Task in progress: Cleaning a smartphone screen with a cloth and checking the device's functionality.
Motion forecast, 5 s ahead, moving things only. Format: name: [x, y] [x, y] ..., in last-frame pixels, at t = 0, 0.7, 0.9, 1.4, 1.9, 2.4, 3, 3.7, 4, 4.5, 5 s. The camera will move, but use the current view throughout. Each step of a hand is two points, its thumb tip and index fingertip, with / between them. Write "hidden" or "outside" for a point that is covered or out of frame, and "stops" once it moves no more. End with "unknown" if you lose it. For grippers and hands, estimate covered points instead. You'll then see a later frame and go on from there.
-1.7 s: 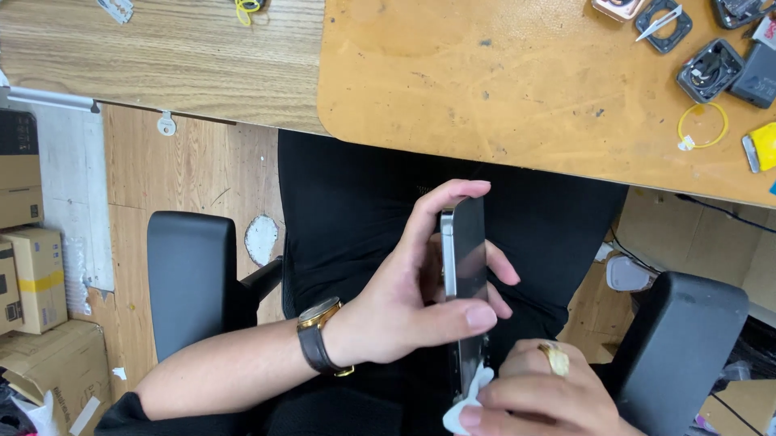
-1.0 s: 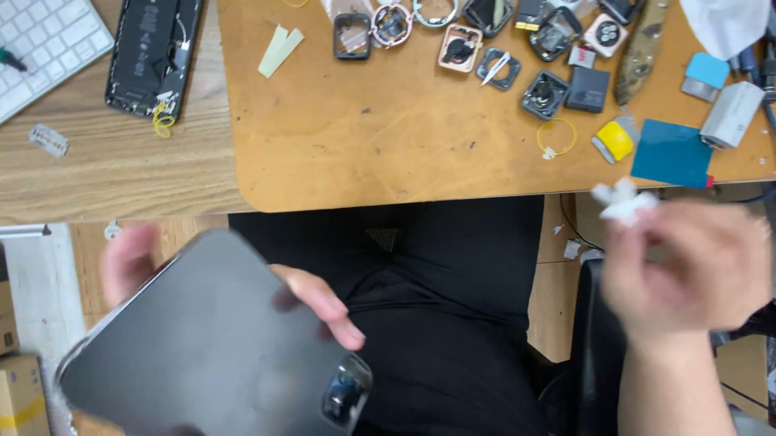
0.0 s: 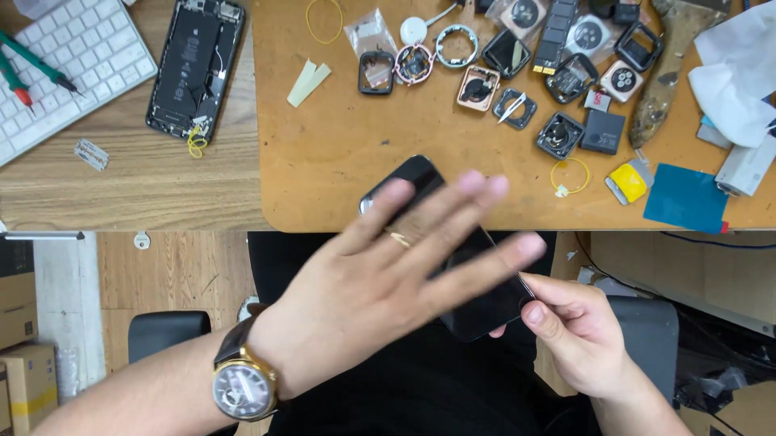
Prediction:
black-screen smartphone with metal frame: [451, 252] [298, 327] [281, 312] [284, 265] [331, 282] [325, 275] [307, 279] [350, 297] [377, 311] [372, 301] [326, 281]
left hand: [450, 279]/[514, 231] [207, 396]/[341, 237] [198, 381]/[308, 252] [231, 274]/[327, 251] [275, 287]/[368, 272] [275, 283]/[347, 274] [244, 294]/[353, 258] [297, 311]/[374, 312] [328, 323]/[383, 320] [342, 343]/[391, 290] [265, 291]/[362, 265]
right hand: [526, 310]/[495, 304] [395, 370]/[368, 389] [366, 355]/[328, 350] [354, 373]/[350, 309] [362, 393]/[358, 306] [351, 403]/[345, 334] [362, 389]/[362, 316] [372, 372]/[370, 307] [397, 366]/[405, 286] [383, 378]/[384, 296] [344, 405]/[342, 345]

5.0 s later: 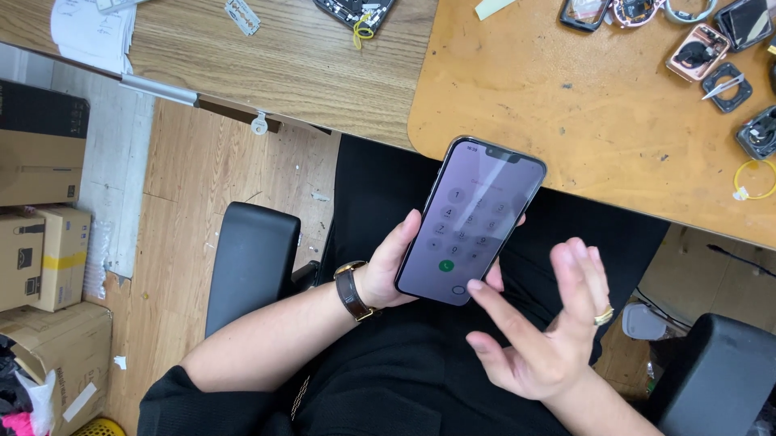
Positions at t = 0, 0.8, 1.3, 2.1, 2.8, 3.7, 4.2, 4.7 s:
black-screen smartphone with metal frame: [470, 220] [475, 231] [482, 236] [477, 254] [494, 389] [589, 269] [576, 227] [433, 344]
left hand: [413, 212]/[503, 216] [416, 221]/[481, 226] [425, 228]/[485, 242] [448, 269]/[532, 237] outside/[551, 399] [560, 286]/[621, 258] [556, 242]/[611, 215] [406, 393]/[470, 299]
right hand: [473, 345]/[473, 288] [469, 355]/[464, 320] [466, 342]/[467, 295] [510, 250]/[505, 274] [513, 337]/[484, 347] [636, 291]/[603, 297] unknown

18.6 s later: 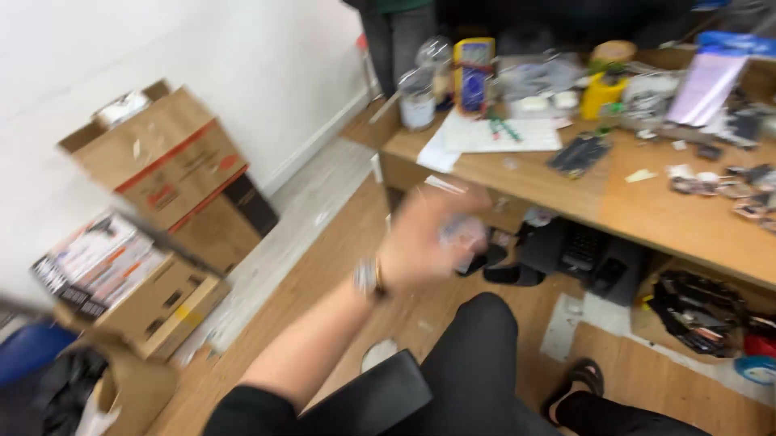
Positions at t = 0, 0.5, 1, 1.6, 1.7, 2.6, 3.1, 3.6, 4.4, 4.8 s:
black-screen smartphone with metal frame: hidden [324, 39] [346, 145] [627, 265] [639, 269] [649, 258] [615, 247] [583, 248] stops
left hand: [473, 226]/[469, 185] [296, 68]/[343, 39] [344, 166]/[381, 145] [619, 224]/[617, 283] [644, 220]/[647, 273] [671, 180]/[668, 260] [554, 235]/[603, 255] [557, 229]/[599, 242] stops

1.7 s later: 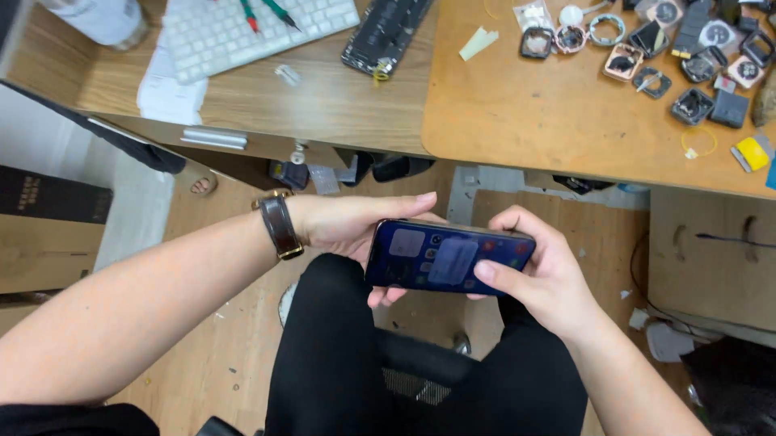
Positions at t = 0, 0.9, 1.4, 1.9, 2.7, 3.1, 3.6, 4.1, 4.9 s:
black-screen smartphone with metal frame: [449, 258] [447, 258] [412, 230] [385, 225] [388, 224] [386, 223] [392, 227] [406, 231] [412, 240]
left hand: [429, 198]/[462, 255] [445, 126]/[480, 240] [337, 223]/[418, 217] [343, 207]/[406, 204] [350, 203]/[409, 204] [348, 201]/[406, 204] [351, 202]/[425, 220] [368, 207]/[428, 224] [375, 216]/[437, 246]
right hand: [482, 261]/[490, 238] [481, 273]/[464, 275] [448, 255]/[428, 247] [404, 250]/[386, 234] [392, 275]/[397, 232] [400, 277]/[402, 232] [415, 271]/[419, 226] [366, 286]/[371, 211] [429, 277]/[440, 217]

